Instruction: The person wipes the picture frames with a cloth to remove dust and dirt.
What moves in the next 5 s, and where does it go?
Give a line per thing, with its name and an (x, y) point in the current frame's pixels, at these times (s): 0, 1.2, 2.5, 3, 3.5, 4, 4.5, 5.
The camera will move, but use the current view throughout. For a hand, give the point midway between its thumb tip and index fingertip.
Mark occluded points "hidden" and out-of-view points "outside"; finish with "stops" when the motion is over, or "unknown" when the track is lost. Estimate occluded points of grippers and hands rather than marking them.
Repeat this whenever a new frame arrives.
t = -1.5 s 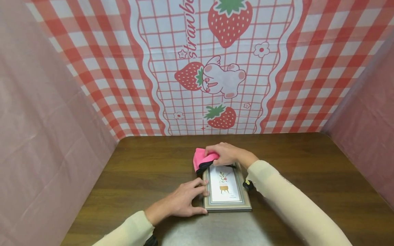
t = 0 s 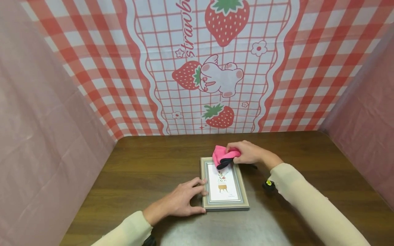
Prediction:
pink and black cloth: (224, 156) (201, 159) (214, 157) (223, 157) (225, 154) (231, 156) (235, 160) (234, 165)
right hand: (233, 157) (210, 159) (224, 158) (233, 157) (235, 154) (241, 156) (243, 162) (244, 169)

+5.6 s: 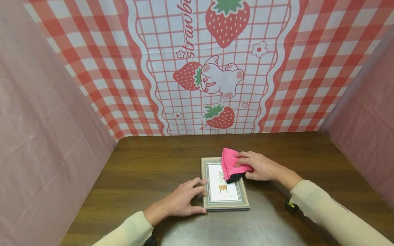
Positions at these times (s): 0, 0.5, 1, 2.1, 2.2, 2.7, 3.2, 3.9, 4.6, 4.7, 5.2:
pink and black cloth: (234, 165) (234, 166) (235, 169) (242, 195) (242, 196) (242, 196) (239, 188) (234, 169) (233, 167) (233, 168) (236, 177)
right hand: (243, 169) (243, 169) (244, 174) (253, 201) (253, 203) (253, 201) (250, 192) (244, 172) (242, 171) (243, 171) (246, 180)

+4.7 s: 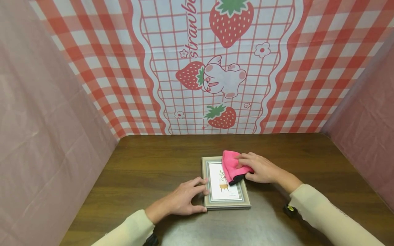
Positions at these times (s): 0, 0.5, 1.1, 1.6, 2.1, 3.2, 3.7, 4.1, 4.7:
pink and black cloth: (234, 168) (237, 177) (241, 193) (243, 197) (241, 190) (234, 165) (238, 158) (240, 155) (237, 158)
right hand: (244, 172) (247, 180) (253, 200) (255, 206) (252, 196) (245, 168) (249, 159) (249, 158) (240, 159)

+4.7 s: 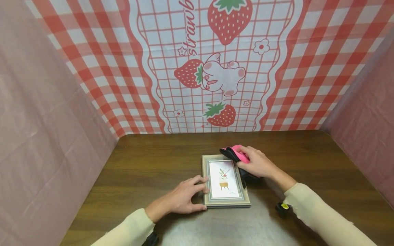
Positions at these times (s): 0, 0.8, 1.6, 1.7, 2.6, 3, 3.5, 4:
pink and black cloth: (237, 156) (239, 160) (240, 166) (241, 167) (244, 182) (243, 180) (242, 175) (239, 163)
right hand: (239, 157) (238, 157) (242, 166) (242, 168) (246, 183) (245, 181) (244, 174) (240, 162)

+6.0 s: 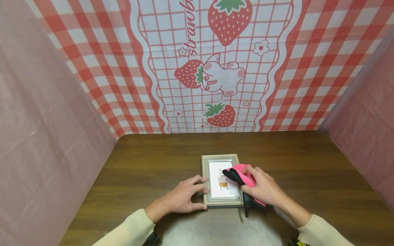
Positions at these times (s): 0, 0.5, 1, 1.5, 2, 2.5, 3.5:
pink and black cloth: (242, 180) (242, 181) (242, 179) (239, 167) (236, 157) (240, 155) (259, 153)
right hand: (244, 181) (245, 183) (244, 179) (241, 167) (237, 155) (241, 154) (263, 156)

